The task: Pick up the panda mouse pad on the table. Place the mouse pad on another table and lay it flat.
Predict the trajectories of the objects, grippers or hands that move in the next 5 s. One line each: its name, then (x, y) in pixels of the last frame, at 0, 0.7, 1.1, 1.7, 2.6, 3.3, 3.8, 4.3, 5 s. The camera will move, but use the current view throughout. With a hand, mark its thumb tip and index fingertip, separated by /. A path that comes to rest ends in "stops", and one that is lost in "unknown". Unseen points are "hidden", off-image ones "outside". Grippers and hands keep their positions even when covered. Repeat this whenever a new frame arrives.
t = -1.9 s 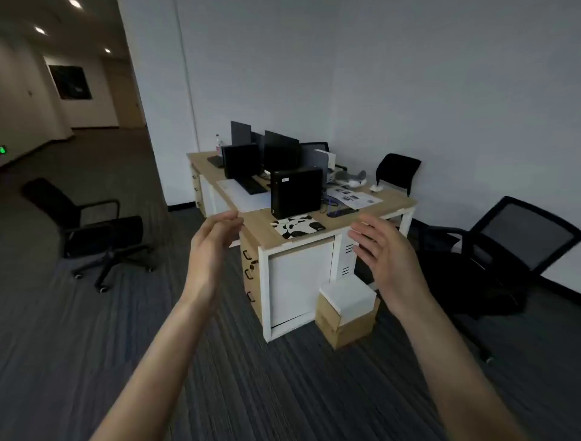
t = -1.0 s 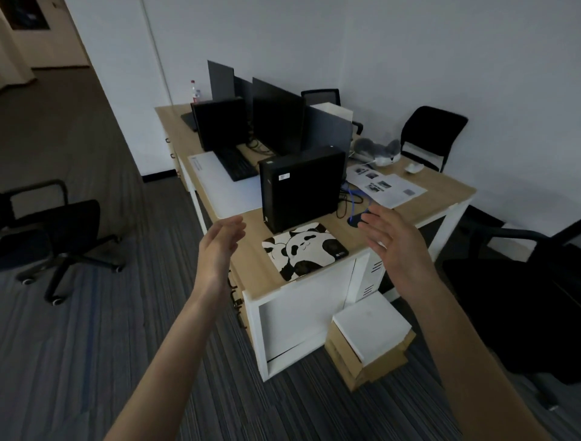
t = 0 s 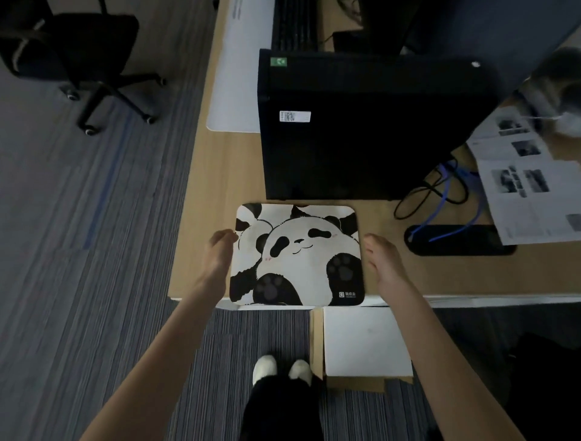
panda mouse pad: (297, 255) (299, 254) (296, 245) (133, 215) outside outside outside outside outside
left hand: (234, 234)/(236, 229) (234, 248)/(235, 231) (225, 240)/(226, 220) outside outside outside outside outside outside
right hand: (364, 241)/(354, 245) (355, 241)/(356, 238) (360, 230)/(361, 227) (246, 163)/(242, 152) outside outside outside outside outside

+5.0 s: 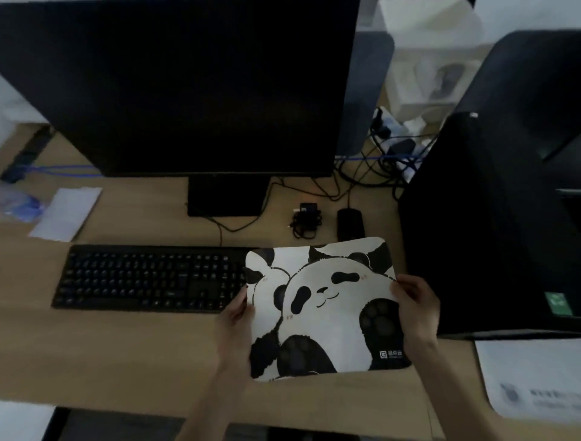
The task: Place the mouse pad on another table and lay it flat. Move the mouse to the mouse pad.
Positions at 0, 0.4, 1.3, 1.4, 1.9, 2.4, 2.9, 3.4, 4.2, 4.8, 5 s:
panda mouse pad: (324, 307) (328, 320) (328, 310) stops
black wired mouse: (350, 225) (350, 225) (350, 225) (350, 225) (350, 225) (350, 225) (350, 225) (350, 225) (345, 232) (328, 294) (325, 308)
left hand: (252, 304)/(252, 282) (267, 310)/(265, 293) (278, 300)/(276, 279) (290, 289)/(288, 265) (315, 281)/(299, 251) (312, 288)/(293, 259) (294, 352)/(279, 328) (325, 269)/(324, 261) (341, 241)/(342, 238) (316, 307)/(328, 311) (316, 321)/(327, 324)
right hand: (393, 281)/(393, 274) (392, 306)/(393, 301) (377, 305)/(388, 277) (354, 292)/(363, 265) (336, 281)/(348, 255) (343, 284)/(352, 258) (376, 350)/(390, 332) (360, 237)/(370, 214) (338, 226)/(344, 210) (318, 286)/(326, 262) (315, 298)/(323, 274)

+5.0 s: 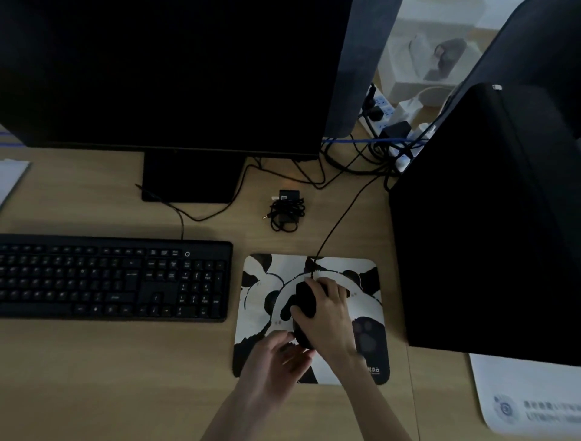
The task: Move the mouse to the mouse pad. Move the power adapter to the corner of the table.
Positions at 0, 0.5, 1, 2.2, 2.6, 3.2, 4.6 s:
black power adapter with coiled cord: (288, 209) (288, 209) (288, 209) (252, 221) outside hidden outside
left hand: (296, 333)/(309, 337) (285, 326)/(291, 325) (257, 224)/(265, 214) (209, 246)/(225, 206) unknown
right hand: (295, 303)/(305, 274) (300, 293)/(311, 262) (312, 220)/(315, 207) (271, 215)/(258, 183) outside unknown

